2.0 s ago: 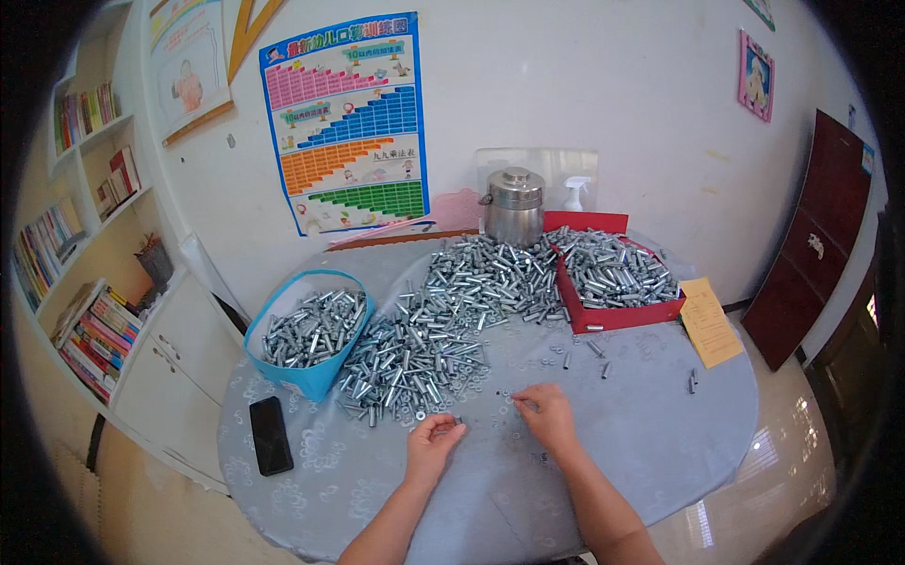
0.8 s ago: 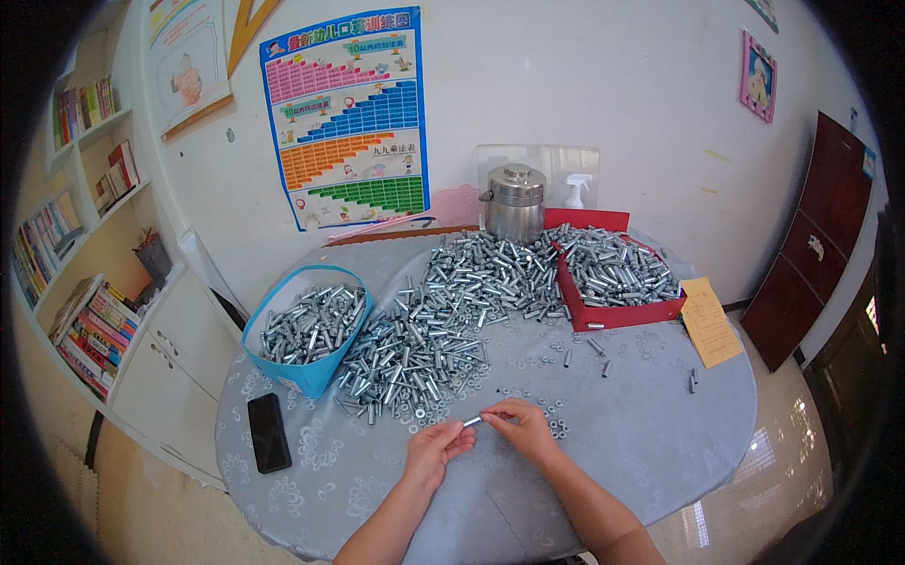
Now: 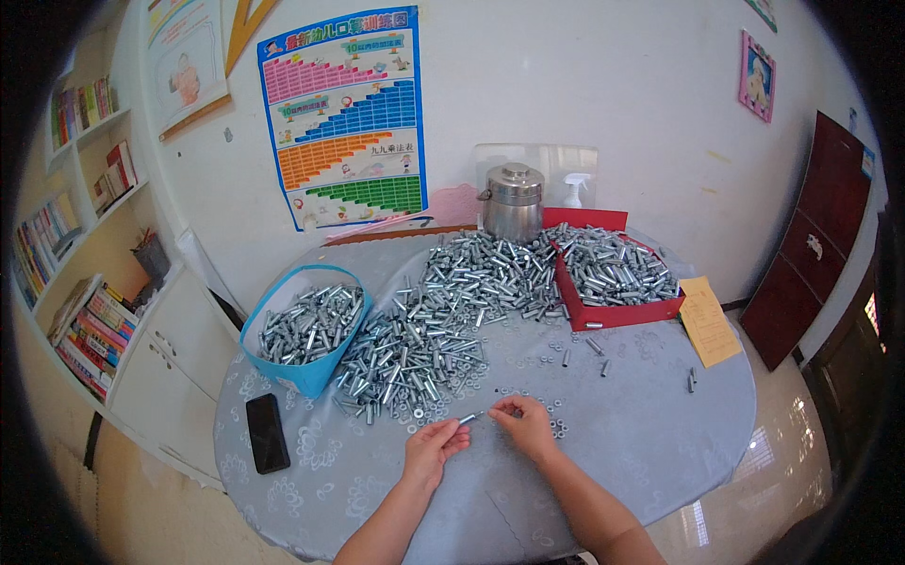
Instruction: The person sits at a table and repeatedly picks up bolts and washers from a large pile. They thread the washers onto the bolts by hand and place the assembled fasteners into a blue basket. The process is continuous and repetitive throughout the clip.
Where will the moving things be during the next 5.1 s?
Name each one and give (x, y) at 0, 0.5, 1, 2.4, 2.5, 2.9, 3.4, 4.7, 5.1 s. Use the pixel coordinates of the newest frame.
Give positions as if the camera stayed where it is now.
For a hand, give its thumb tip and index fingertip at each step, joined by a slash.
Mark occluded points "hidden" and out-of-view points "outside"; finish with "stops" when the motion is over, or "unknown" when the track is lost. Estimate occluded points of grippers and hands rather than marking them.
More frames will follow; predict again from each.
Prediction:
silver sleeve bolt: (468, 418) (470, 421) (468, 419) (467, 418) (466, 418) (419, 397) hidden hidden hidden
silver sleeve bolt: hidden hidden hidden hidden hidden hidden hidden (425, 409) (467, 423)
left hand: (452, 424)/(457, 423) (454, 425)/(460, 424) (451, 424)/(456, 424) (449, 423)/(454, 423) (449, 422)/(453, 422) (409, 402)/(413, 402) (354, 354)/(350, 343) (428, 414)/(422, 408) (471, 433)/(464, 430)
right hand: (493, 414)/(497, 411) (484, 418)/(484, 409) (531, 398)/(534, 387) (494, 408)/(487, 419) (494, 410)/(487, 421) (501, 403)/(494, 419) (506, 397)/(498, 412) (488, 417)/(486, 417) (487, 414)/(483, 402)

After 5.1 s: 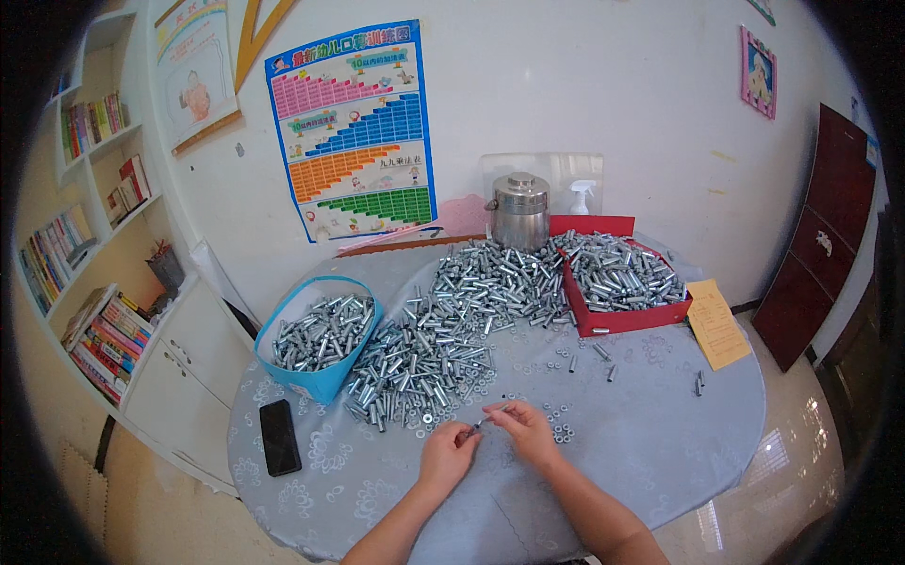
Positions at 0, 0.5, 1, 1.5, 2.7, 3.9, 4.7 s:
left hand: (478, 438)/(470, 435) (474, 441)/(467, 436) (477, 445)/(475, 439) (471, 436)/(464, 420) (457, 427)/(455, 425) (458, 428)/(465, 431) (457, 429)/(463, 429)
right hand: (493, 419)/(489, 408) (488, 434)/(484, 424) (481, 440)/(476, 413) (523, 406)/(525, 391) (516, 417)/(520, 412) (488, 427)/(485, 417) (501, 423)/(504, 419)

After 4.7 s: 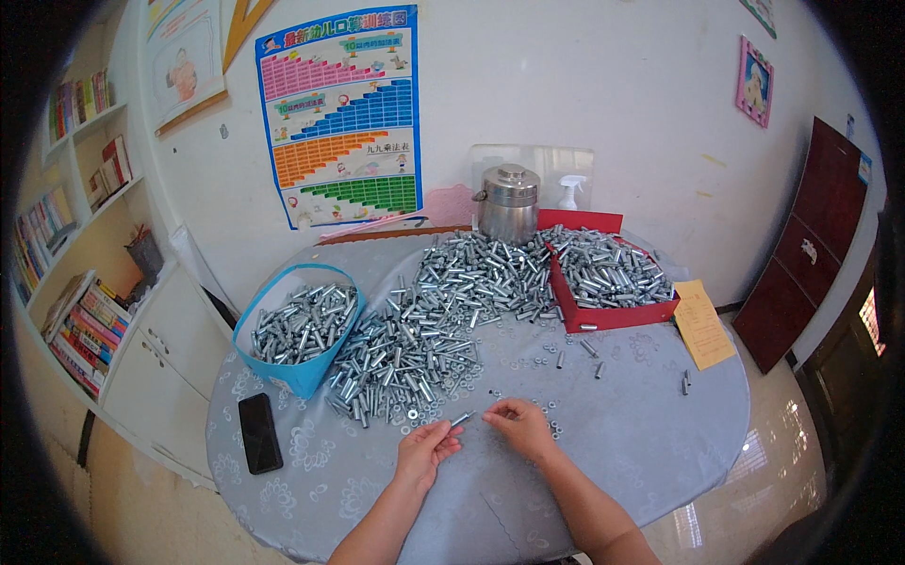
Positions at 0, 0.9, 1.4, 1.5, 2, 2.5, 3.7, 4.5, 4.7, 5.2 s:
right hand: (489, 419)/(492, 415) (505, 401)/(505, 390) (497, 411)/(501, 403) (494, 412)/(499, 403) (484, 422)/(484, 410) (481, 422)/(483, 417) (486, 417)/(485, 423) (494, 407)/(486, 422) (490, 412)/(483, 423) (489, 411)/(479, 424)

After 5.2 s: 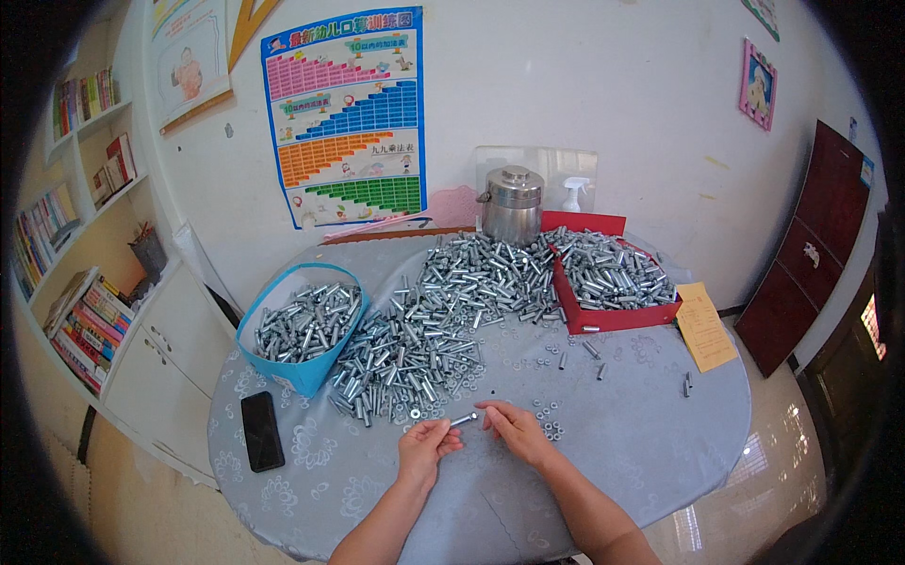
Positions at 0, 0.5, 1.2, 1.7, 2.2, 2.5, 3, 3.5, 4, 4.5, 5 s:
silver sleeve bolt: (462, 420) (375, 375) hidden hidden hidden hidden hidden hidden hidden hidden hidden
silver sleeve bolt: hidden hidden hidden hidden (458, 410) (461, 410) (458, 434) (458, 419) stops
left hand: (444, 422)/(448, 424) (361, 380)/(362, 380) (399, 390)/(415, 377) (404, 393)/(406, 383) (457, 410)/(462, 402) (455, 417)/(456, 412) (471, 433)/(467, 422) (467, 428)/(458, 410) stops
right hand: (491, 411)/(481, 424) (500, 401)/(490, 416) (495, 406)/(488, 415) (487, 411)/(484, 417) (479, 419)/(473, 413) (495, 403)/(492, 400) (479, 426)/(475, 414) (511, 410)/(516, 406) (508, 414)/(513, 409) (508, 417)/(512, 412) (506, 422)/(512, 412)

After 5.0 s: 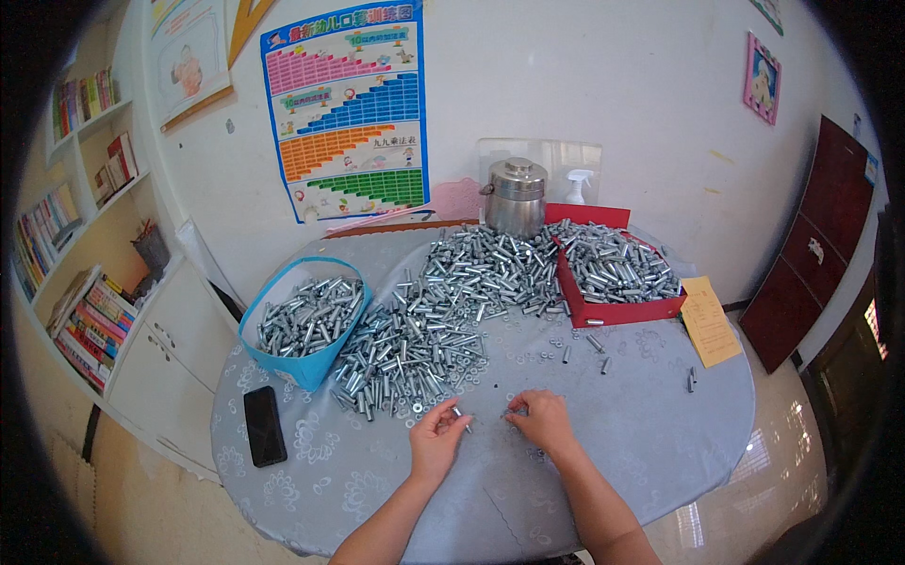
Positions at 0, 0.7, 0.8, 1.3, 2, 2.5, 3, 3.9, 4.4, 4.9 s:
silver sleeve bolt: (460, 415) (465, 416) (465, 416) (474, 412) (456, 398) (466, 404) (466, 408) (461, 404) (362, 364) hidden
left hand: (468, 419)/(460, 402) (449, 411)/(453, 410) (449, 411)/(453, 411) (458, 415)/(462, 417) (441, 406)/(446, 405) (448, 409)/(454, 410) (448, 410)/(454, 413) (442, 407)/(447, 408) (356, 365)/(358, 364) (370, 378)/(365, 376)
right hand: (509, 416)/(516, 406) (484, 423)/(485, 417) (484, 422)/(486, 416) (489, 411)/(488, 400) (476, 385)/(483, 377) (484, 403)/(482, 391) (484, 408)/(484, 400) (489, 397)/(477, 404) stops

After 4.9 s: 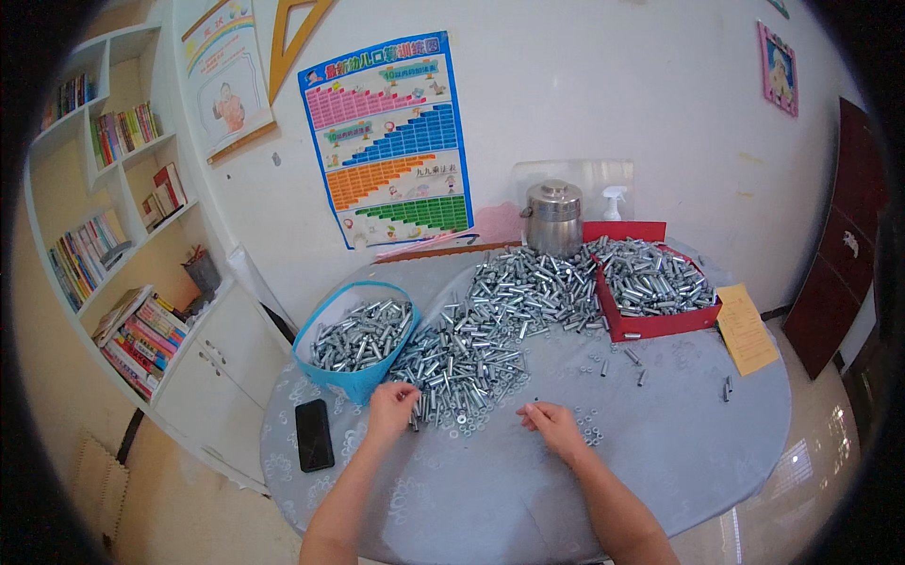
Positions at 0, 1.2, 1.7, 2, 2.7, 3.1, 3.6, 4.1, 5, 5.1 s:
silver sleeve bolt: hidden (442, 416) (497, 426) (487, 435) (495, 432) (484, 426) (487, 437) (489, 434) (502, 428) (505, 428)
left hand: (418, 392)/(413, 390) (450, 423)/(442, 416) (501, 434)/(499, 428) (498, 441)/(494, 434) (505, 444)/(494, 420) (494, 435)/(484, 415) (482, 429)/(478, 419) (473, 426)/(475, 425) (486, 431)/(488, 432) (490, 433)/(491, 433)
right hand: (529, 407)/(520, 414) (519, 419)/(514, 417) (511, 423)/(507, 417) (527, 407)/(526, 401) (505, 433)/(505, 423) (554, 400)/(557, 396) (546, 416)/(551, 410) (510, 434)/(511, 429) (513, 425)/(512, 417) (521, 421)/(519, 413)

